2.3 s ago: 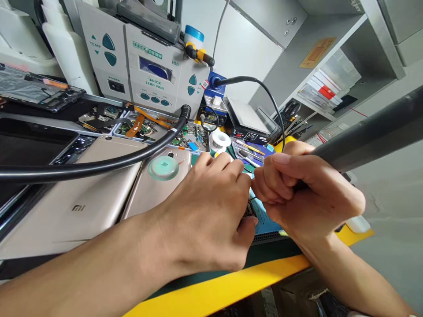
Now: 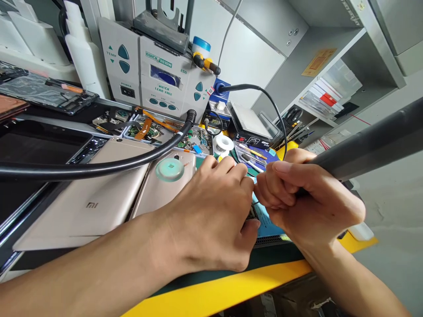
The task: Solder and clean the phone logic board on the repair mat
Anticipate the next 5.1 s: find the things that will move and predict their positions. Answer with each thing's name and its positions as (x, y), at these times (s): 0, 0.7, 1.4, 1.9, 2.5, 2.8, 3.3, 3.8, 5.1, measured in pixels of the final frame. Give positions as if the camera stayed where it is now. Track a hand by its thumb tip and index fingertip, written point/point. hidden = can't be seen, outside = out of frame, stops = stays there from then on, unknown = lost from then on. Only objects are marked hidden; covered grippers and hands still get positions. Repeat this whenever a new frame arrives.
phone logic board: (252, 213) (259, 214) (258, 209) (257, 209) (261, 209) (259, 209) (252, 210) (246, 209) (246, 210)
grey rotary grinding pen: (345, 159) (372, 153) (339, 145) (338, 143) (336, 144) (335, 144) (388, 127) (302, 139) (259, 151)
left hand: (254, 219)/(245, 206) (264, 219)/(275, 189) (253, 217)/(277, 182) (253, 218)/(274, 183) (260, 221)/(276, 182) (255, 218)/(275, 183) (249, 214)/(270, 185) (247, 216)/(261, 194) (251, 220)/(262, 190)
right hand: (273, 163)/(310, 195) (339, 137)/(356, 160) (302, 140)/(320, 159) (297, 143)/(315, 159) (297, 141)/(314, 157) (298, 141)/(316, 157) (345, 125)/(346, 135) (295, 129)/(288, 135) (295, 139)/(295, 139)

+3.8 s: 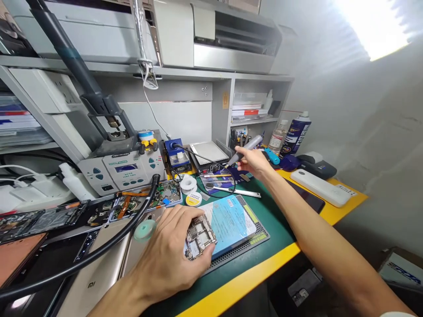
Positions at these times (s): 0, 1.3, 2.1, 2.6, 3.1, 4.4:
grey rotary grinding pen: (245, 151) (220, 174) stops
left hand: (205, 240)/(205, 219) (207, 243)/(205, 216) (205, 241)/(204, 211) (206, 239)/(204, 213) (206, 238)/(206, 213) (203, 234)/(197, 207)
right hand: (234, 147)/(234, 152) (228, 160)/(230, 159) (215, 205)/(223, 217) (220, 215)/(216, 219) (218, 220)/(212, 224) (217, 214)/(212, 219)

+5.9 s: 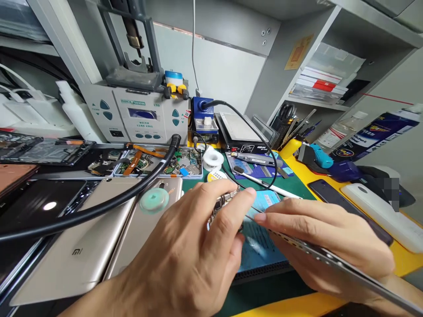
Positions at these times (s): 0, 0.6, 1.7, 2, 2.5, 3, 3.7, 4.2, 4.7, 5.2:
phone logic board: (221, 208) (218, 207) (221, 195) (221, 203) (230, 206) (232, 204) (232, 219) (240, 215) (248, 220) (244, 216)
metal tweezers: (324, 258) (297, 256) (280, 221) (276, 212) (282, 217) (284, 212) (287, 220) (287, 214) (277, 208) (274, 207)
left hand: (231, 229)/(251, 194) (221, 205)/(232, 195) (218, 200)/(217, 198) (214, 210)/(227, 198) (223, 215)/(247, 202) (223, 215)/(249, 203) (230, 226)/(251, 207) (233, 225)/(249, 210) (240, 236)/(258, 217) (246, 229)/(242, 208)
right hand: (271, 225)/(256, 226) (270, 237)/(251, 234) unknown

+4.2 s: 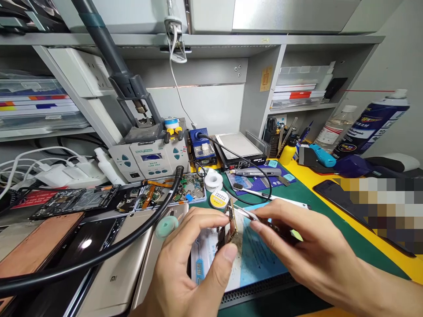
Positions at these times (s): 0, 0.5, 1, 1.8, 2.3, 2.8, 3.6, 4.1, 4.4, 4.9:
phone logic board: (226, 232) (231, 235) (227, 232) (228, 222) (217, 221) (221, 234) (226, 249) (230, 251) (229, 247) (222, 247)
metal tweezers: (270, 225) (261, 221) (259, 221) (264, 223) (299, 244) (297, 241) (300, 186) hidden hidden hidden
white toothbrush: (268, 196) (268, 196) (268, 196) (268, 196) (268, 196) (268, 196) (268, 196) (268, 196) (268, 196) (288, 228)
left hand: (223, 241)/(231, 227) (229, 250)/(235, 232) (229, 243)/(227, 226) (216, 241)/(228, 229) (206, 211)/(205, 218) (207, 205)/(208, 213) (226, 222)/(222, 232) (244, 276)/(230, 234) (239, 271)/(225, 230) (229, 275)/(224, 229)
right hand: (259, 224)/(251, 226) (255, 229)/(261, 235) (253, 227)/(253, 231) (250, 233)/(255, 229) (256, 222)/(263, 228) (262, 217)/(262, 225) (275, 167)/(287, 177) (268, 200)/(273, 198) (268, 200)/(273, 199) (300, 221)/(291, 209)

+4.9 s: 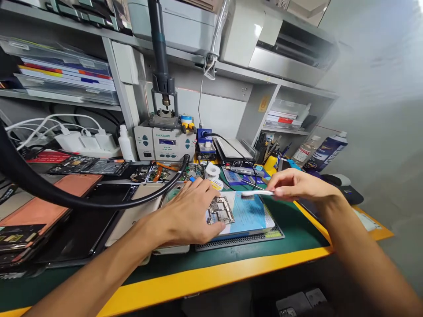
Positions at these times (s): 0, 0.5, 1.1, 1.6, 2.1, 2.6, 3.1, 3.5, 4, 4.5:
white toothbrush: (266, 193) (254, 203) (251, 203) (250, 203) (249, 199) (250, 200) (250, 197) (252, 207) stops
right hand: (273, 194)/(268, 193) (261, 199)/(259, 201) (259, 203)/(256, 204) (257, 203)/(255, 205) stops

